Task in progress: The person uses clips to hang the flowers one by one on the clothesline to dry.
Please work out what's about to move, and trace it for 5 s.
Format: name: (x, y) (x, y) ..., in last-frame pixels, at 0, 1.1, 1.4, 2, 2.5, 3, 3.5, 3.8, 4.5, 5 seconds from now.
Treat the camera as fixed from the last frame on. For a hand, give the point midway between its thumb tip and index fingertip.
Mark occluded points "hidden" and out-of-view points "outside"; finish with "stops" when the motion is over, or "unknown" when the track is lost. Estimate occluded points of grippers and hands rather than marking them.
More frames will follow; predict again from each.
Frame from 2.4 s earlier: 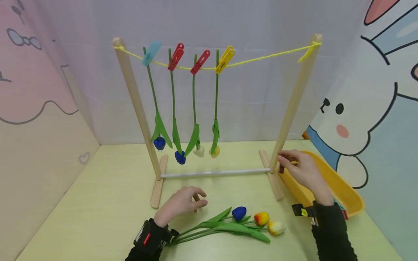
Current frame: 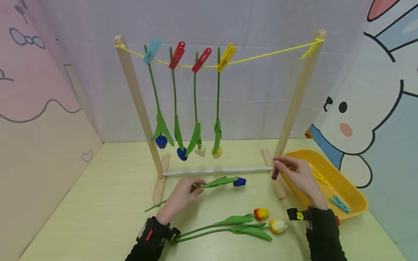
blue tulip: (209, 185) (208, 179) (209, 174) (206, 171) (203, 168) (196, 174) (197, 173) (198, 174) (213, 169) (225, 157)
purple clothespin: (276, 172) (277, 172) (277, 172) (277, 170) (278, 163) (280, 161) (281, 158) (282, 158) (288, 143) (288, 118)
left hand: (204, 188) (202, 180) (202, 175) (197, 170) (195, 168) (194, 169) (191, 167) (195, 168) (216, 165) (229, 155)
right hand: (274, 162) (275, 162) (275, 162) (276, 160) (280, 158) (282, 156) (286, 152) (289, 150) (290, 136) (292, 111)

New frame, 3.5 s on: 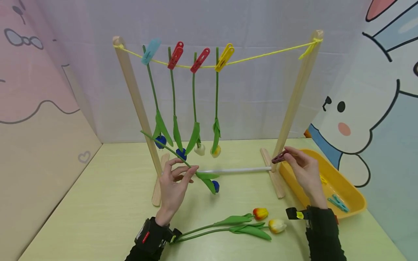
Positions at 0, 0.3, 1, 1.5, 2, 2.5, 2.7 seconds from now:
blue tulip: (197, 173) (197, 174) (212, 168) (224, 156) (231, 145) (237, 133) hidden
purple clothespin: (280, 157) (280, 157) (286, 142) (286, 118) (279, 94) (270, 74) hidden
left hand: (190, 167) (194, 168) (215, 165) (228, 155) (235, 142) (240, 129) unknown
right hand: (284, 151) (287, 149) (288, 136) (290, 111) (281, 87) (272, 64) unknown

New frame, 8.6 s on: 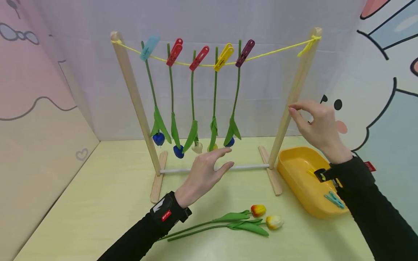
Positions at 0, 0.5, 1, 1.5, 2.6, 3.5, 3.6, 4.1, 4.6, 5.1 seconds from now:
red and yellow tulip: (219, 220) (219, 220) (219, 220) (219, 220) (219, 220) (217, 216) (217, 214) (217, 195) (215, 181) (215, 178)
teal clothespin: (335, 200) (335, 200) (335, 200) (335, 200) hidden (279, 167) (278, 168) (287, 164) (288, 163) (284, 162)
left hand: (232, 157) (223, 184) (217, 207) (214, 218) (211, 223) (209, 219) (209, 217) (209, 195) (208, 182) (210, 178)
right hand: (289, 110) (306, 152) (326, 185) (323, 193) (324, 191) (273, 156) (273, 156) (281, 157) (283, 155) (285, 154)

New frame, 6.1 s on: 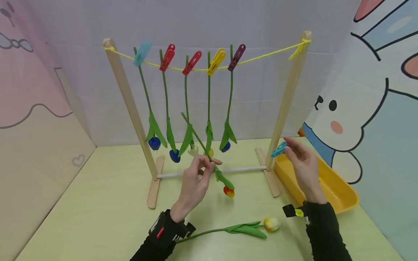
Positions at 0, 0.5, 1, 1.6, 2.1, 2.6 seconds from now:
red and yellow tulip: (213, 164) (232, 149) (243, 133) (250, 115) (249, 110) (247, 111)
teal clothespin: (280, 149) (283, 116) (281, 78) (274, 49) (270, 44) (263, 47)
left hand: (213, 166) (233, 147) (245, 130) (252, 112) (252, 105) (250, 106)
right hand: (284, 143) (290, 110) (292, 67) (285, 30) (279, 21) (270, 25)

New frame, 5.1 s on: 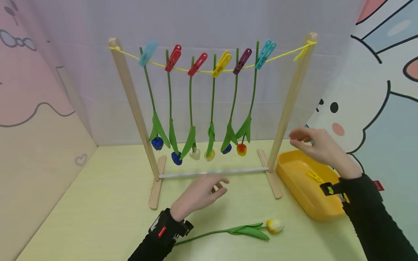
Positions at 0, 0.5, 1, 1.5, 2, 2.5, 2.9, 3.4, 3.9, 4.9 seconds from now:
white and yellow tulip: (229, 231) (229, 231) (229, 231) (229, 231) (229, 231) (229, 231) (229, 231) (229, 230) (228, 227) (230, 193)
yellow clothespin: (315, 176) (315, 176) (307, 173) (300, 169) (292, 166) (279, 171) (277, 169) (278, 169) (277, 168) (283, 162)
left hand: (228, 187) (214, 210) (212, 214) (212, 215) (211, 217) (211, 226) (211, 234) (210, 234) (209, 230) (213, 190)

